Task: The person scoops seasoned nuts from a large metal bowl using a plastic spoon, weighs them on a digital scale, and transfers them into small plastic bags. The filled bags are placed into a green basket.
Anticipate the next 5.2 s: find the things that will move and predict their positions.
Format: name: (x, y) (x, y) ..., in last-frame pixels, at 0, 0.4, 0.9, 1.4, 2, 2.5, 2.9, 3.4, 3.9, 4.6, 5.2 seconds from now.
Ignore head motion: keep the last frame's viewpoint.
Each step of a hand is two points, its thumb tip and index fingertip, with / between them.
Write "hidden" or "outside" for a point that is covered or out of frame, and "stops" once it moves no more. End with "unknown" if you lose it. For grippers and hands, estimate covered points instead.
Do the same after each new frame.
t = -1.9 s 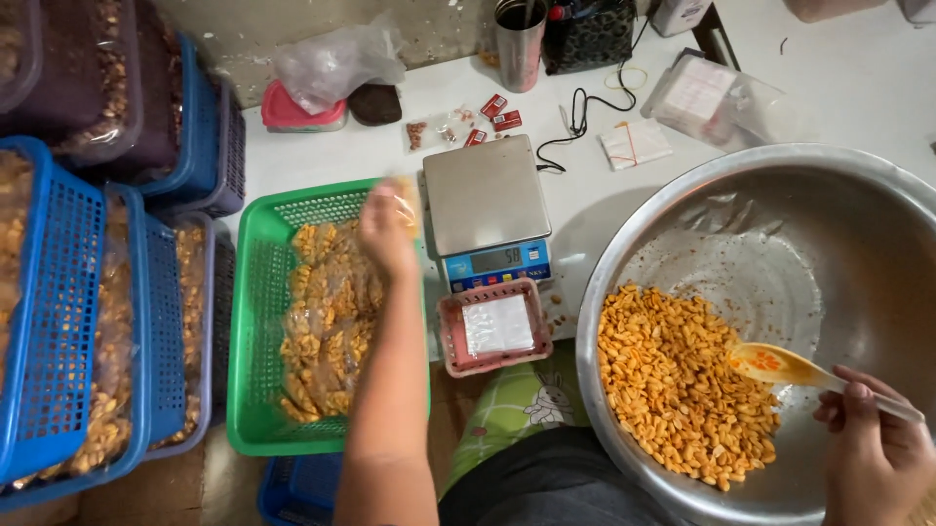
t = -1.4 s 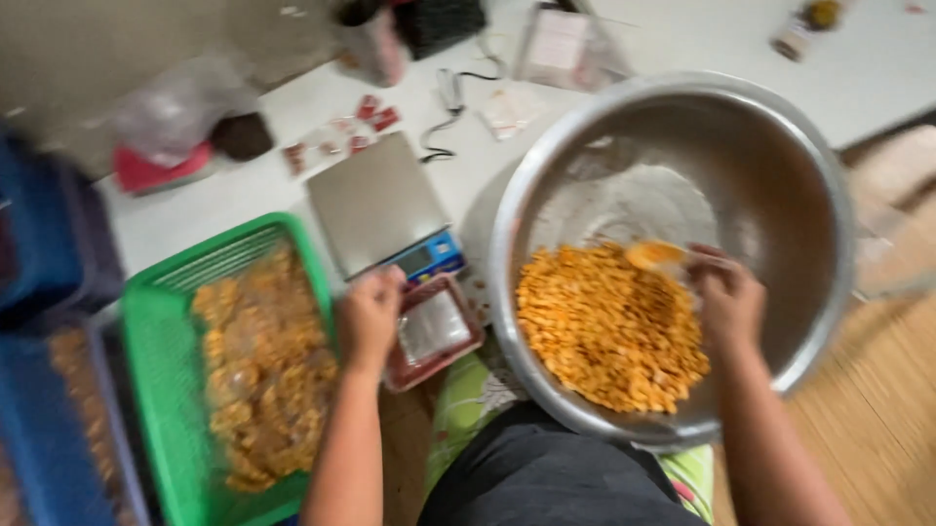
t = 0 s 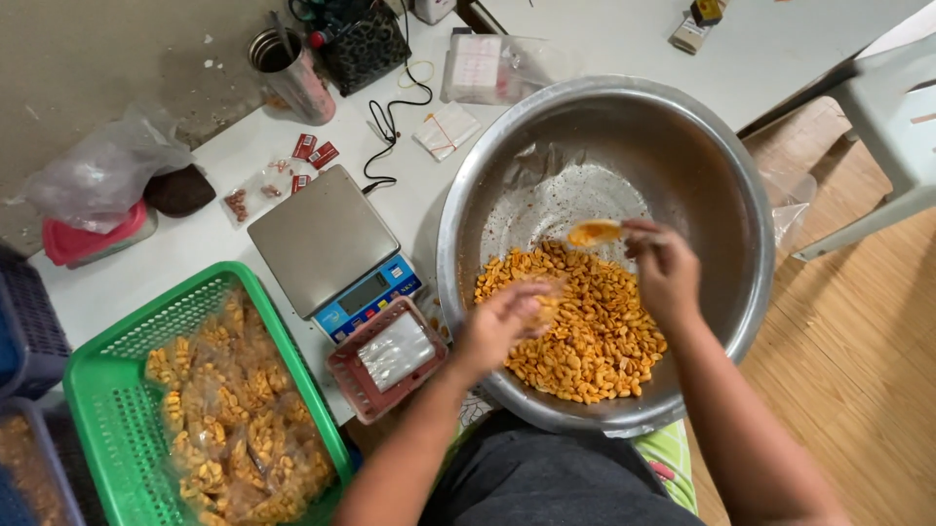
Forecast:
white plastic spoon: (611, 231) (588, 337) (587, 276) (583, 271) (558, 292) (564, 280) (650, 257) (654, 264) (663, 271) (593, 308) (615, 279)
small plastic bag of nuts: (541, 305) (338, 253) (326, 261) (326, 261) (326, 261) (326, 261) (326, 261) (357, 265) (517, 319) (336, 266) (308, 263)
small plastic bag of nuts: hidden hidden hidden (386, 328) (368, 314) (521, 317) (399, 245) (304, 241) (304, 241) (304, 241) (447, 277)
left hand: (533, 308)/(536, 288) (356, 257)/(348, 243) (396, 367)/(390, 356) (386, 326)/(387, 327) (386, 311)/(396, 313) (540, 334)/(537, 311) (387, 249)/(405, 239) (352, 259)/(349, 254) (502, 302)/(516, 269) (353, 267)/(352, 251) (439, 277)/(438, 267)
right hand: (637, 246)/(623, 240) (600, 332)/(591, 343) (606, 270)/(592, 270) (605, 259)/(591, 259) (579, 283)/(568, 288) (605, 278)/(576, 279) (679, 262)/(663, 252) (685, 263)/(674, 256) (696, 269)/(684, 263) (611, 302)/(604, 302) (647, 273)/(632, 265)

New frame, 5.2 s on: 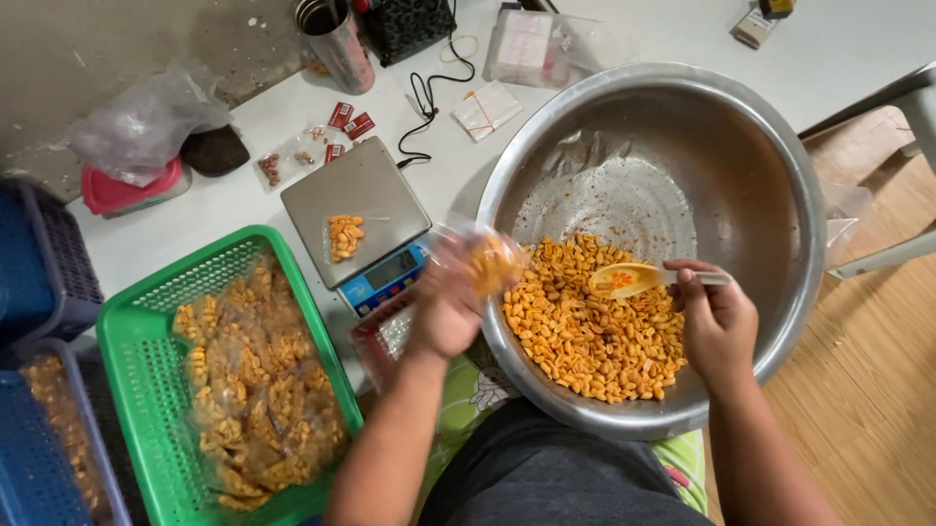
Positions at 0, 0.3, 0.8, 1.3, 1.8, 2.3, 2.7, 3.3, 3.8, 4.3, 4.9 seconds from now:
white plastic spoon: (655, 278) (664, 275) (699, 270) (699, 271) (708, 278) (717, 282) (701, 277) (704, 274) (699, 275) (619, 255) (576, 303)
small plastic bag of nuts: (347, 235) (347, 235) (347, 235) (370, 230) (545, 294) (575, 334) (579, 343) (438, 282) (322, 232) stops
small plastic bag of nuts: (486, 260) (582, 325) (373, 208) (329, 195) (329, 195) (329, 195) (329, 195) (329, 195) (203, 263) hidden hidden
left hand: (476, 259)/(475, 249) (586, 360)/(591, 292) (376, 207)/(390, 203) (359, 231)/(355, 227) (536, 285)/(540, 255) (566, 296)/(589, 302) (572, 319)/(589, 314) (394, 230)/(361, 198) (238, 254)/(234, 250) (350, 286)/(344, 285) (399, 325)/(408, 307)
right hand: (690, 275)/(675, 266) (703, 270)/(684, 264) (735, 261)/(720, 258) (734, 262)/(722, 259) (745, 270)/(729, 266) (755, 273)/(739, 269) (734, 270)/(720, 266) (735, 266)/(722, 262) (738, 265)/(720, 260) (652, 261)/(638, 249) (599, 297)/(585, 301)

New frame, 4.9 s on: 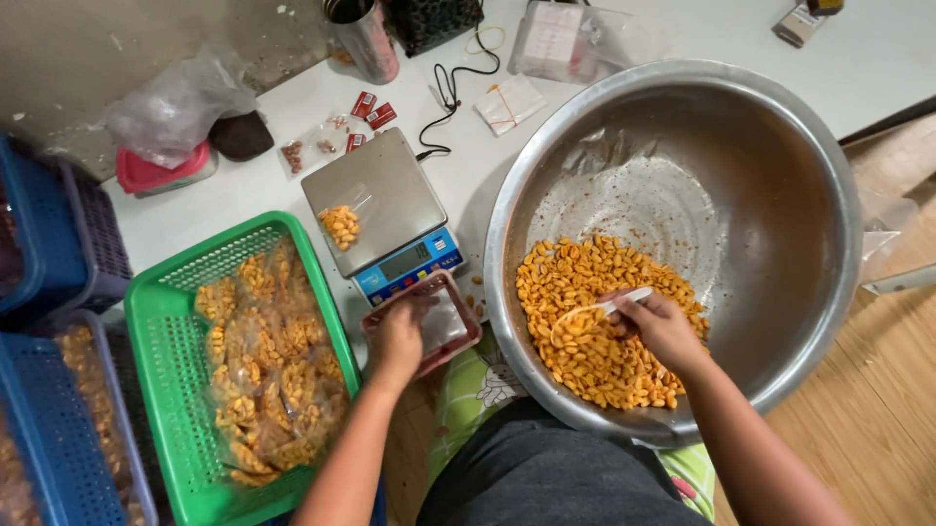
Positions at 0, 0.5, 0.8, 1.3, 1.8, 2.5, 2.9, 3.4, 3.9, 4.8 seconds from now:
white plastic spoon: (600, 308) (680, 256) (667, 269) (729, 274) (704, 282) (723, 270) (744, 281) (732, 280) (751, 294) (766, 292)
small plastic bag of nuts: (342, 222) (342, 222) (342, 222) (342, 222) (429, 220) (596, 319) (387, 192) (370, 190) (370, 190) (301, 220)
small plastic bag of nuts: hidden (574, 320) (597, 319) (421, 241) (406, 234) (383, 224) (383, 224) (423, 250) (583, 340) (369, 227)
left hand: (417, 320)/(427, 302) (594, 335)/(590, 313) (606, 350)/(603, 322) (428, 237)/(438, 233) (414, 208)/(392, 179) (600, 342)/(611, 292) (392, 187)/(395, 176) (409, 244)/(410, 240) (573, 291)/(601, 299) (279, 210)/(241, 210)
right hand: (624, 304)/(609, 307) (705, 254)/(690, 253) (698, 258)/(682, 250) (761, 267)/(743, 263) (738, 276)/(720, 270) (762, 264)/(745, 257) (782, 273)/(767, 268) (767, 271)/(754, 267) (790, 287)/(774, 283) (806, 286)/(785, 277)

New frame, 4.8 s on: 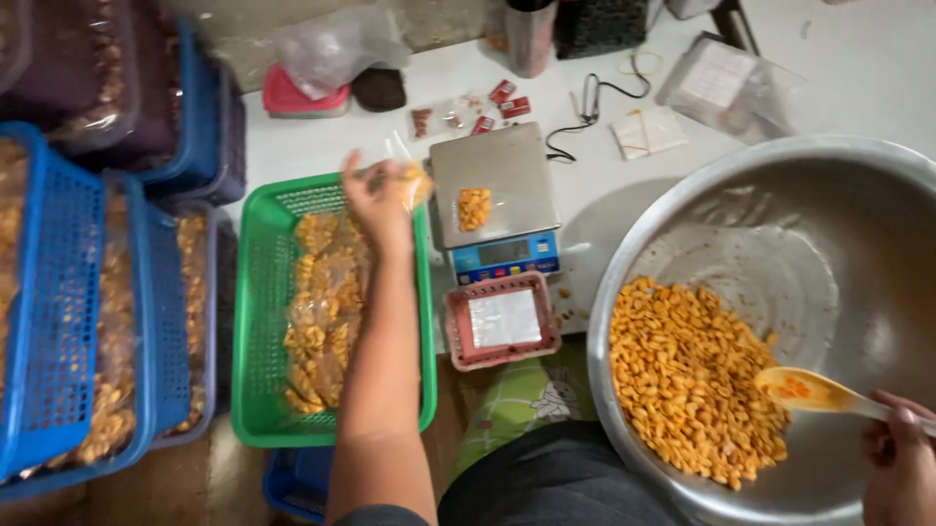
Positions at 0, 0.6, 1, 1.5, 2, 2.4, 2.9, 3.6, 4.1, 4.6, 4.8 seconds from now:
white plastic spoon: (851, 402) (761, 342) (698, 409) (763, 367) (818, 368) (860, 393) (844, 370) (798, 351) (735, 405) (822, 351) (775, 355)
small plastic bag of nuts: hidden hidden hidden (592, 330) (693, 380) (541, 170) (491, 164) stops
small plastic bag of nuts: hidden hidden hidden hidden hidden hidden hidden hidden hidden (661, 359) (691, 365)
left hand: (390, 166)/(357, 155) (425, 227)/(408, 224) (489, 330)/(491, 306) (594, 329)/(600, 323) (694, 410)/(711, 376) (531, 175)/(540, 173) (456, 210)/(456, 204) (460, 261)/(444, 262) (483, 316)/(498, 301) (677, 374)/(678, 369) (699, 394)/(705, 371)
right hand: (902, 411)/(879, 393) (799, 361)/(791, 340) (718, 413)/(708, 408) (795, 373)/(779, 365) (864, 378)/(840, 361) (905, 400)/(888, 390) (880, 386)/(871, 369) (827, 365)/(826, 356) (767, 409)/(751, 410) (860, 359)/(836, 343) (822, 369)/(803, 354)

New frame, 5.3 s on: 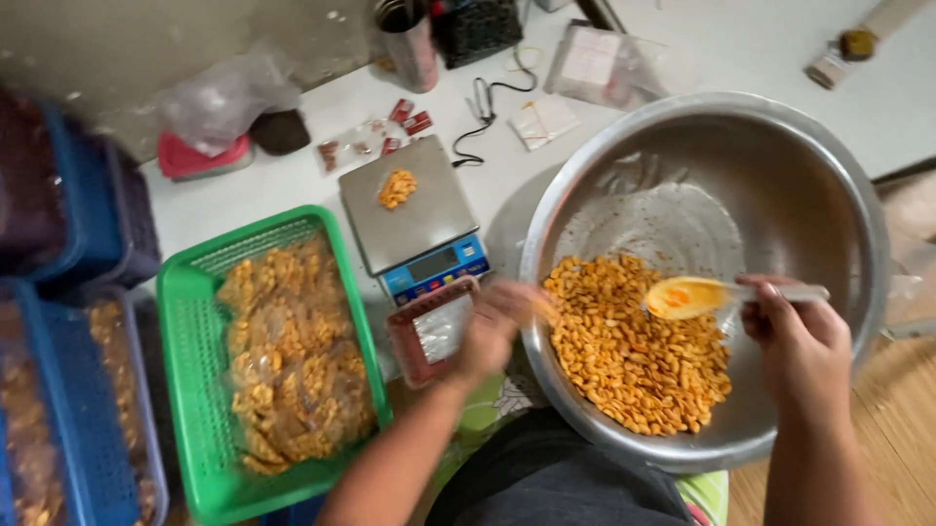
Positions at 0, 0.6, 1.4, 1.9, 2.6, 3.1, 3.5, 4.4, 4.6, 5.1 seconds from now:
white plastic spoon: (728, 295) (723, 311) (749, 298) (773, 311) (780, 323) (771, 321) (762, 310) (622, 320) (632, 343) (720, 282)
small plastic bag of nuts: (396, 188) (475, 213) (534, 274) (473, 246) (412, 218) (395, 223) (383, 226) hidden hidden hidden
small plastic bag of nuts: (535, 307) (392, 212) (392, 212) (411, 206) (620, 359) (469, 282) (374, 234) hidden hidden hidden
left hand: (513, 301)/(532, 304) (467, 194)/(460, 178) (517, 279)/(532, 283) (443, 205)/(406, 181) (604, 323)/(616, 326) (443, 208)/(434, 194) (348, 223)/(359, 221) (441, 345)/(439, 317) (429, 320)/(446, 306) (615, 342)/(615, 337)
right hand: (764, 286)/(747, 282) (756, 312)/(743, 305) (786, 303)/(776, 294) (810, 312)/(799, 303) (820, 327)/(807, 318) (803, 318)/(790, 312) (802, 312)/(783, 300) (644, 321)/(632, 321) (654, 337)/(642, 342) (750, 289)/(733, 277)

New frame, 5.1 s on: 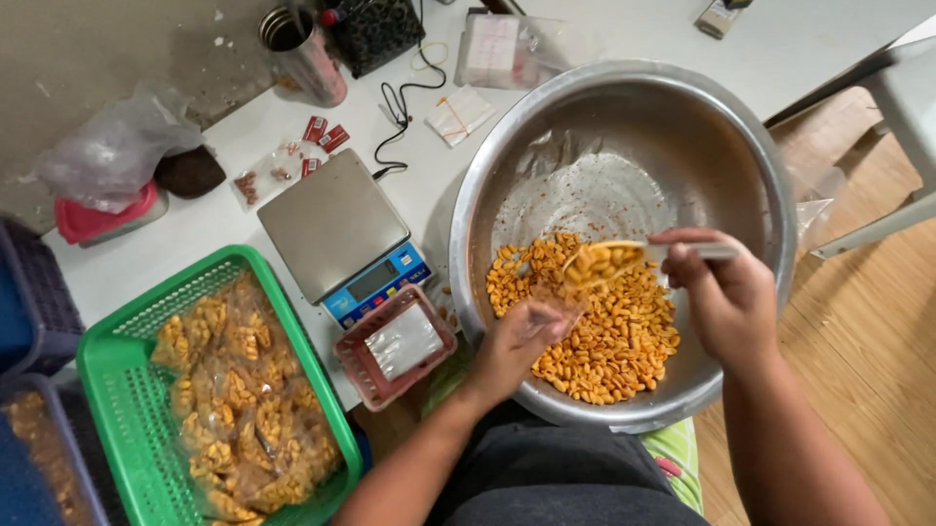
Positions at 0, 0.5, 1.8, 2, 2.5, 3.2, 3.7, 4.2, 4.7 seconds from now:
white plastic spoon: (643, 254) (668, 299) (632, 274) (634, 276) (655, 260) (646, 289) (661, 277) (692, 269) (691, 274)
small plastic bag of nuts: (550, 317) (474, 266) (340, 259) (340, 259) (340, 259) (342, 242) (576, 334) (499, 305) hidden
small plastic bag of nuts: hidden hidden (515, 333) (556, 328) (566, 322) (317, 221) (317, 221) (317, 221) (345, 237)
left hand: (561, 331)/(560, 326) (475, 266)/(470, 253) (524, 334)/(526, 326) (584, 352)/(576, 326) (571, 330)/(576, 309) (341, 246)/(343, 245) (580, 368)/(584, 305) (485, 304)/(503, 300) (331, 231)/(334, 213)
right hand: (671, 256)/(654, 248) (678, 306)/(674, 307) (660, 266)/(647, 261) (660, 276)/(641, 268) (690, 251)/(676, 245) (663, 296)/(652, 288) (692, 277)/(681, 266) (722, 267)/(712, 260) (719, 267)/(706, 260)

